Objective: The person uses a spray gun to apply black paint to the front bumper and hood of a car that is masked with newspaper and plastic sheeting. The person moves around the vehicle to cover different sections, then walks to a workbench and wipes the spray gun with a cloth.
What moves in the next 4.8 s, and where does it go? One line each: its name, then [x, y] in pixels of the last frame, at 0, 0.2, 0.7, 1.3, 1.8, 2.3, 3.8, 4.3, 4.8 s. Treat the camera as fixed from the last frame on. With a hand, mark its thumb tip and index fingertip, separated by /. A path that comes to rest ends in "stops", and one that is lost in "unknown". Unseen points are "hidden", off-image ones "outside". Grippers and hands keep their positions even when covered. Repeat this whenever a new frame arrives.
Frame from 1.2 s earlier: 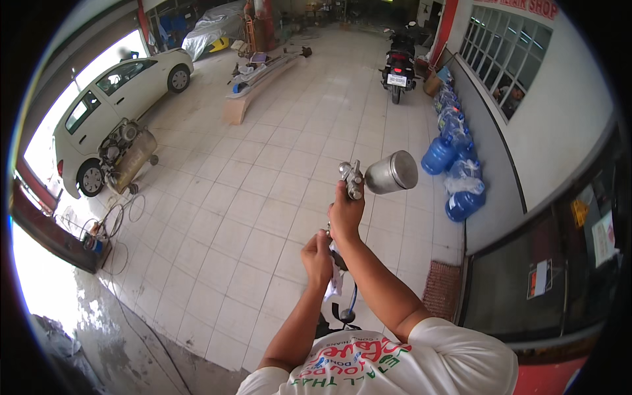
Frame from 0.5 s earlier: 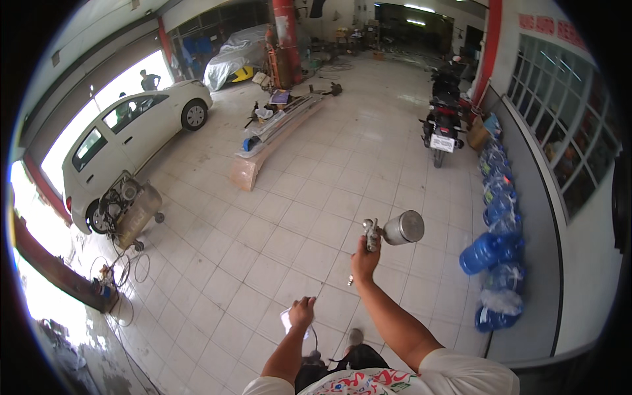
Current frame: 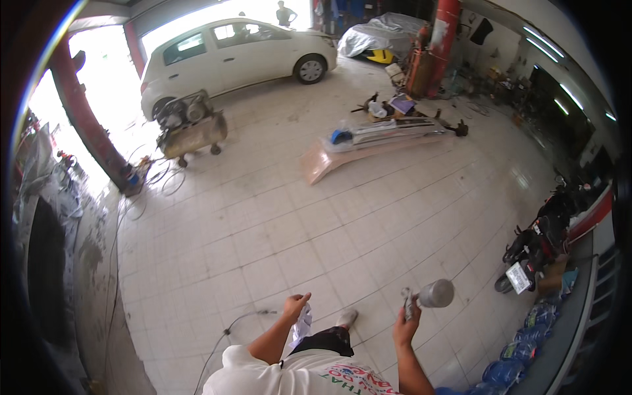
metal spray gun with cup: [419, 299] [450, 279] [500, 183] [512, 147] [516, 129] [516, 117] [516, 100] stops
round metal cup lid: [443, 292] [467, 273] [507, 179] [516, 146] [518, 128] [517, 115] [503, 90] [500, 84] [509, 86]
white cloth: [301, 324] [386, 269] [488, 183] [494, 128] [502, 118] [512, 100] [504, 92] [501, 86] [508, 87]
left hand: [314, 291]/[309, 296] [393, 232]/[392, 243] [495, 179]/[495, 181] [495, 123]/[494, 127] [502, 115]/[503, 116] [519, 107]/[519, 105] [504, 91]/[503, 90] [501, 85]/[500, 84] [509, 87]/[508, 86]
right hand: [405, 308]/[418, 297] [435, 287]/[445, 276] [492, 187]/[498, 180] [509, 148]/[511, 145] [515, 130]/[515, 128] [516, 118]/[516, 116] [516, 100]/[516, 99] stops

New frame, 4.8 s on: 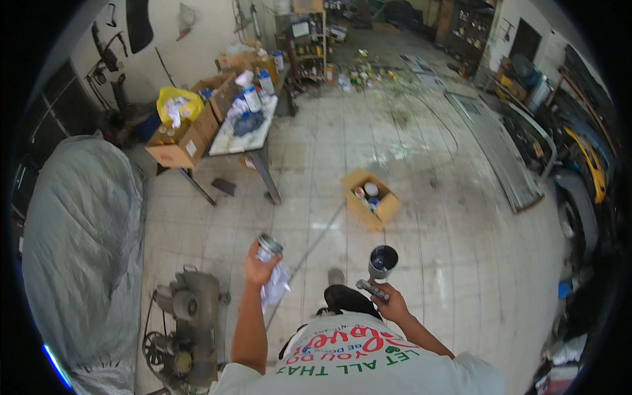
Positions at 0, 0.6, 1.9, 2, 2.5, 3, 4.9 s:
metal spray gun with cup: [378, 276] [309, 102] [259, 71] [259, 71] [259, 71] [258, 71] [251, 66]
round metal cup lid: [269, 247] [238, 138] [257, 79] [257, 80] [256, 80] [255, 81] [236, 103]
white cloth: [275, 284] [243, 159] [253, 89] [253, 89] [252, 89] [252, 90] [246, 109]
left hand: [276, 256]/[260, 239] [246, 143]/[233, 134] [262, 82]/[251, 78] [262, 82]/[251, 79] [261, 83]/[250, 79] [260, 84]/[250, 79] [244, 103]/[229, 101]
right hand: [370, 296]/[370, 282] [311, 116]/[307, 107] [272, 70]/[266, 72] [272, 70]/[267, 72] [271, 68]/[267, 71] [272, 67]/[266, 71] [264, 60]/[260, 60]

